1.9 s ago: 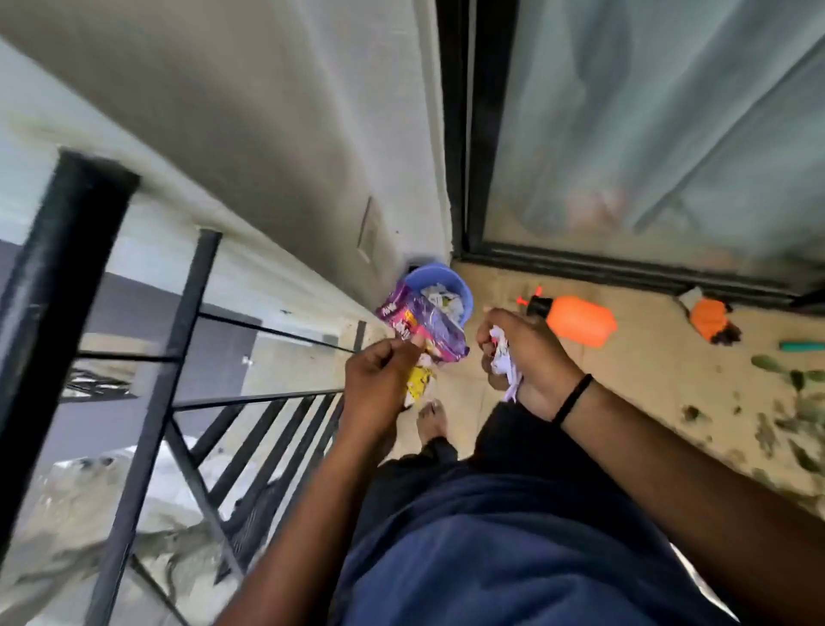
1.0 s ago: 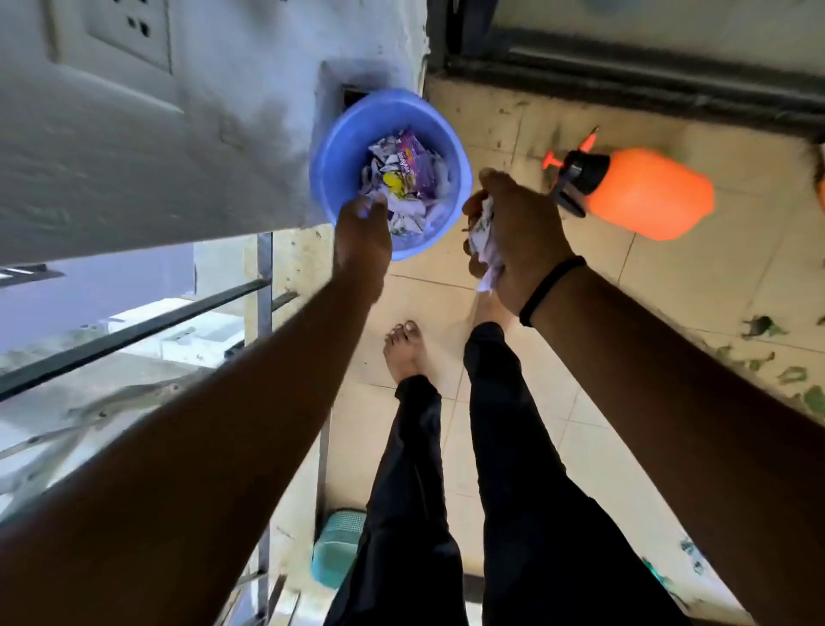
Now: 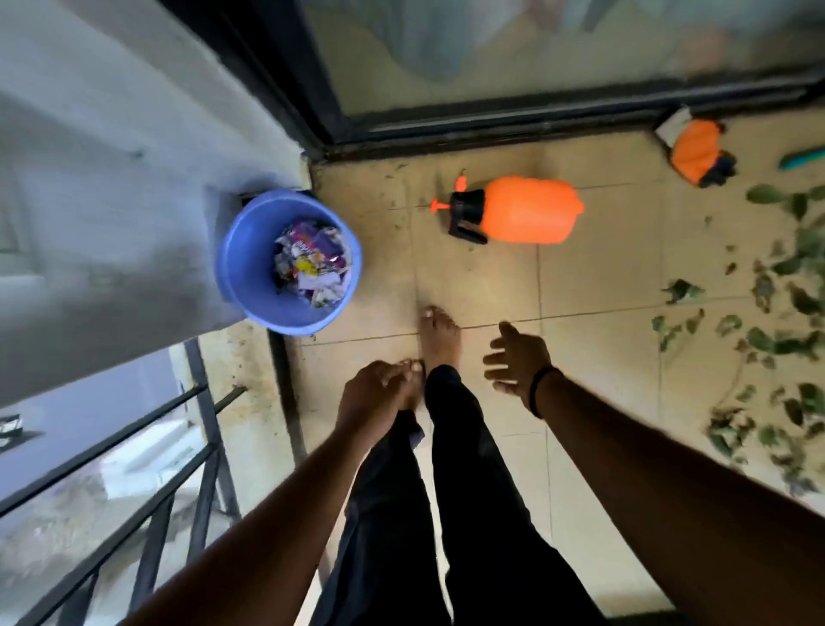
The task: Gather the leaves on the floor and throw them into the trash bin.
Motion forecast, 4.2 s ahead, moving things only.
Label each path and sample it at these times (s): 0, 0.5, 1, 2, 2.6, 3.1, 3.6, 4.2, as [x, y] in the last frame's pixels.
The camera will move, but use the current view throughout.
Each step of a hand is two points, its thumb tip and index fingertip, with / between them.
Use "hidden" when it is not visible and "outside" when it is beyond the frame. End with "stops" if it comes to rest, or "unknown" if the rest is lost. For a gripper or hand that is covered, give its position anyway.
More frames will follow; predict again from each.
pile of green leaves: [773, 336] [773, 336] [773, 336] [772, 360] [809, 335] outside outside outside
left hand: [413, 378]/[408, 389] [525, 516]/[531, 482] [603, 552]/[610, 526] [667, 355]/[717, 308] [676, 303]/[699, 228] [667, 302]/[689, 228] [668, 304]/[706, 227] [669, 301]/[709, 224]
right hand: [497, 324]/[483, 349] [572, 449]/[560, 464] [643, 554]/[622, 545] [762, 340]/[777, 350] [698, 330]/[713, 314] [696, 253]/[713, 231] [791, 301]/[818, 300] [788, 260]/[811, 271]

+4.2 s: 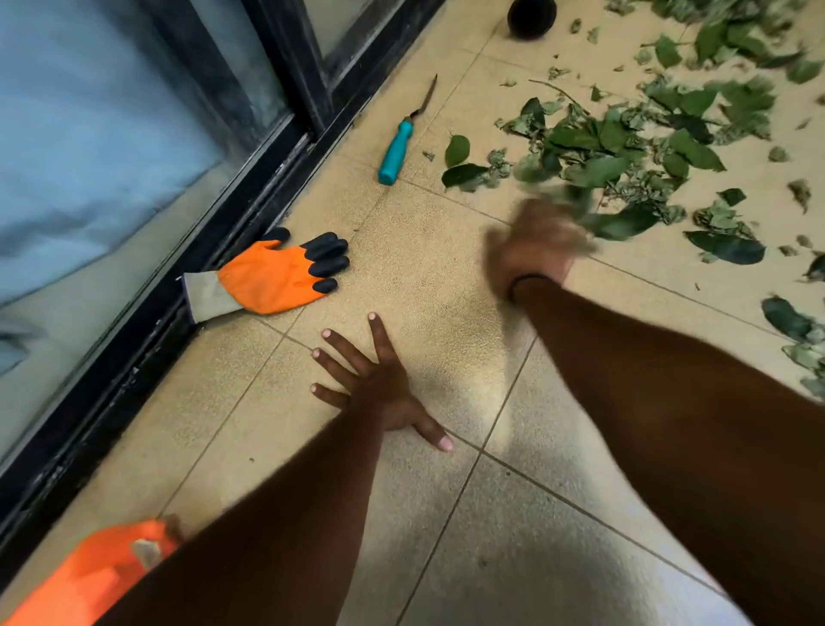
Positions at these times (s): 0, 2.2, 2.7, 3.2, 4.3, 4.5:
pile of green leaves: [644, 142] outside outside outside outside outside
left hand: [456, 450]/[369, 316] [469, 281]/[395, 194] [466, 287]/[392, 198] [542, 112]/[516, 36] [554, 103]/[509, 42] [556, 103]/[510, 39]
right hand: [508, 230]/[549, 206] [486, 111]/[479, 89] [532, 133]/[553, 118] [542, 138]/[566, 118] [735, 34]/[764, 18] outside

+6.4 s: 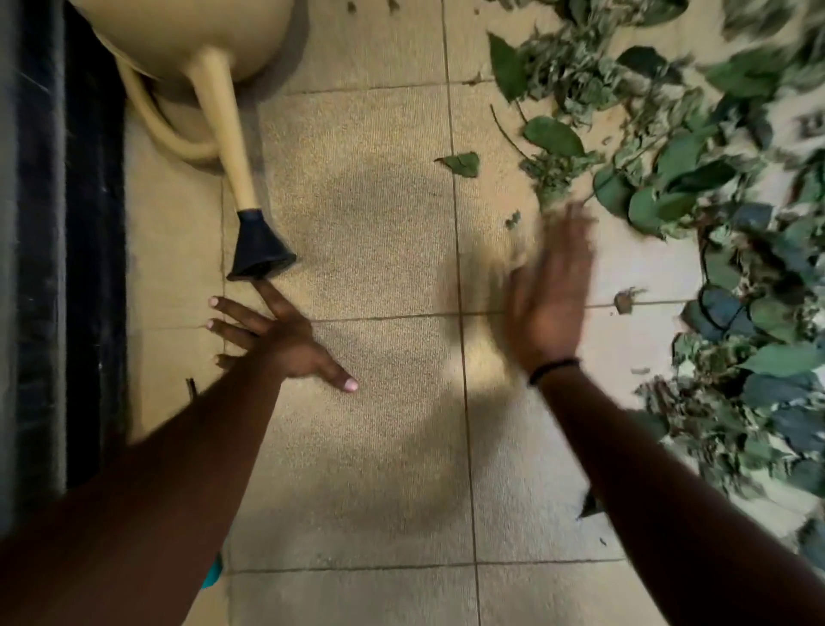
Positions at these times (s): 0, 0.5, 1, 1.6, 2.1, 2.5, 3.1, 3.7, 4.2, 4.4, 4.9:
pile of green leaves: [709, 219] [731, 175] [746, 328] [746, 328] [776, 345] [809, 377] outside outside outside outside outside
left hand: [364, 395]/[256, 282] [362, 391]/[249, 279] [354, 389]/[276, 301] outside/[483, 573] outside/[506, 598] outside/[513, 597] outside/[516, 602] outside/[521, 599] outside/[680, 522] unknown
right hand: [514, 270]/[546, 225] [574, 153]/[604, 121] [500, 521]/[513, 463] [511, 533]/[517, 476] [700, 569]/[681, 511] unknown

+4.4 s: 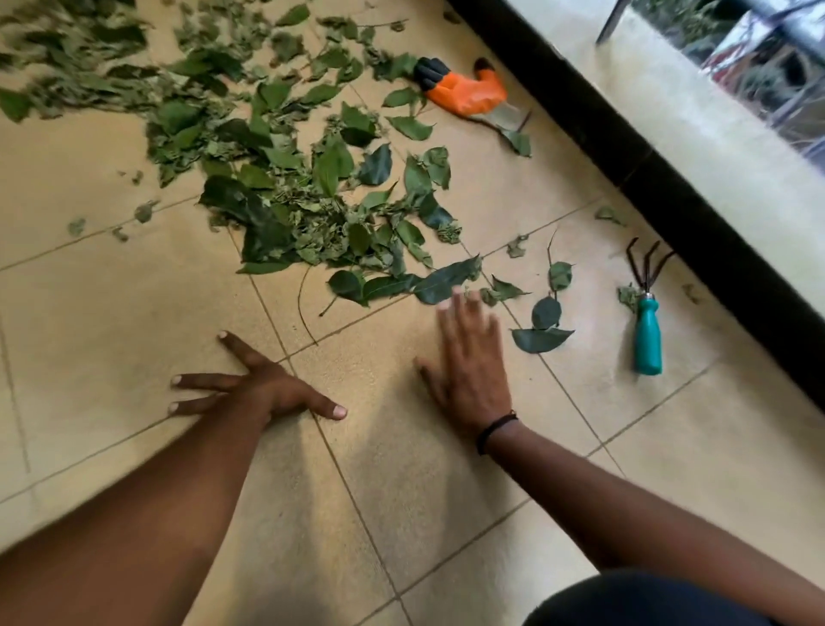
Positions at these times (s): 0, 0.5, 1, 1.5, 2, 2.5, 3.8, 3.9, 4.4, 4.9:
pile of green leaves: [290, 174] [291, 160] [291, 168] [291, 168] [284, 156] [283, 158] [288, 127] [290, 132] [287, 139] [289, 123]
right hand: [437, 342]/[469, 295] [368, 202]/[390, 170] [560, 273]/[616, 269] [544, 213]/[588, 193] [407, 166]/[433, 144] [419, 211]/[471, 198] [404, 195]/[447, 201] [341, 156]/[382, 173] [317, 207]/[362, 202] [277, 131]/[313, 111]

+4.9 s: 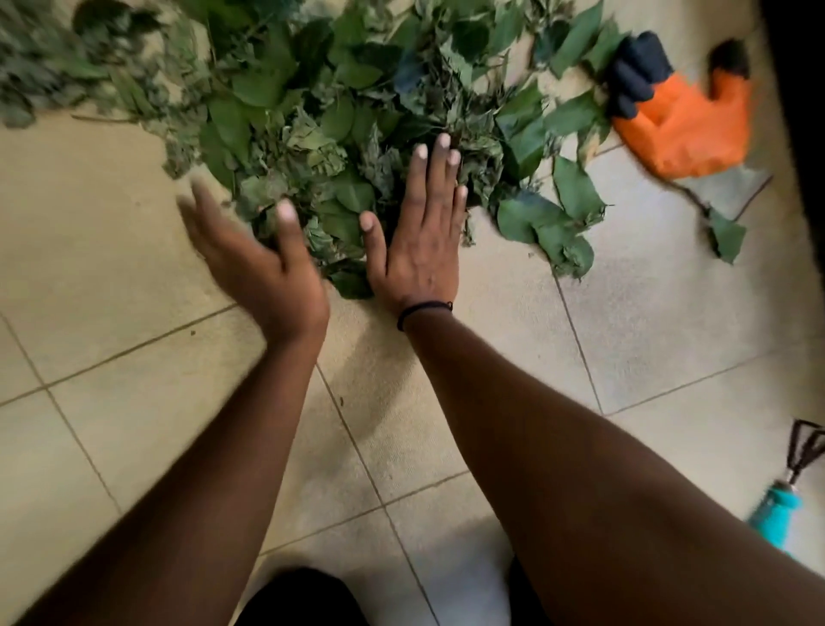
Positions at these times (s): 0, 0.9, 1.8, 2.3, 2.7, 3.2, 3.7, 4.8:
pile of green leaves: [374, 123] [372, 115] [314, 90] [317, 82] [317, 82] [320, 74] [313, 79] [313, 79]
orange and black gardening glove: [683, 127] [683, 127] [683, 127] [709, 142] [731, 155] stops
right hand: [373, 208]/[427, 159] [588, 222]/[648, 211] [478, 54]/[519, 22] unknown

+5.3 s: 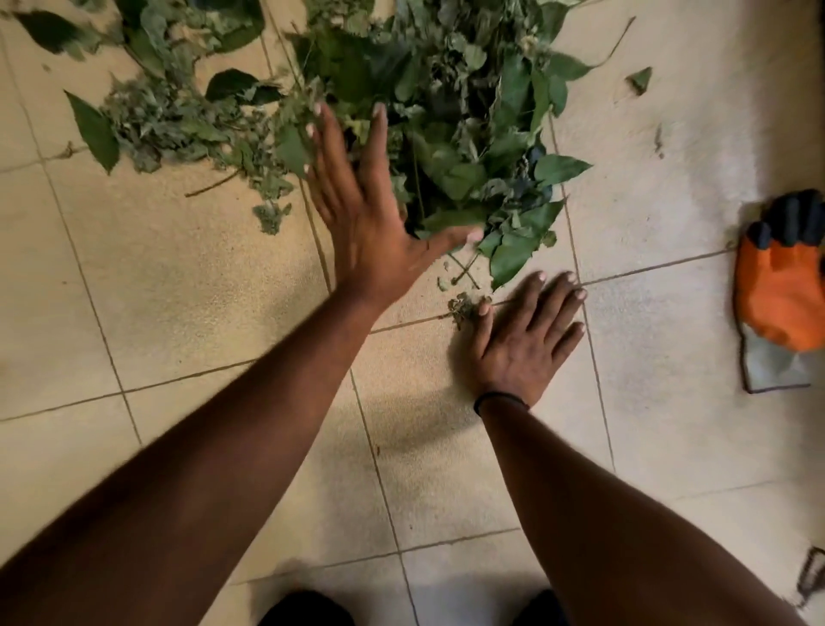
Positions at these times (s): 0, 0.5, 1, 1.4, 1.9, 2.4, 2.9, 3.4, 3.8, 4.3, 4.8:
pile of green leaves: [432, 129] [425, 135] [409, 113] [387, 104] [396, 113] [383, 116] [384, 121] [387, 120] [392, 111] [361, 99] [325, 98]
left hand: [473, 235]/[364, 140] [346, 258]/[197, 209] [342, 263]/[204, 212] [348, 268]/[220, 209] unknown
right hand: [491, 301]/[548, 277] [478, 303]/[552, 277] [498, 268]/[570, 284] [538, 96]/[576, 93] [578, 3]/outside outside outside outside outside [392, 65]/outside [341, 169]/[345, 94]

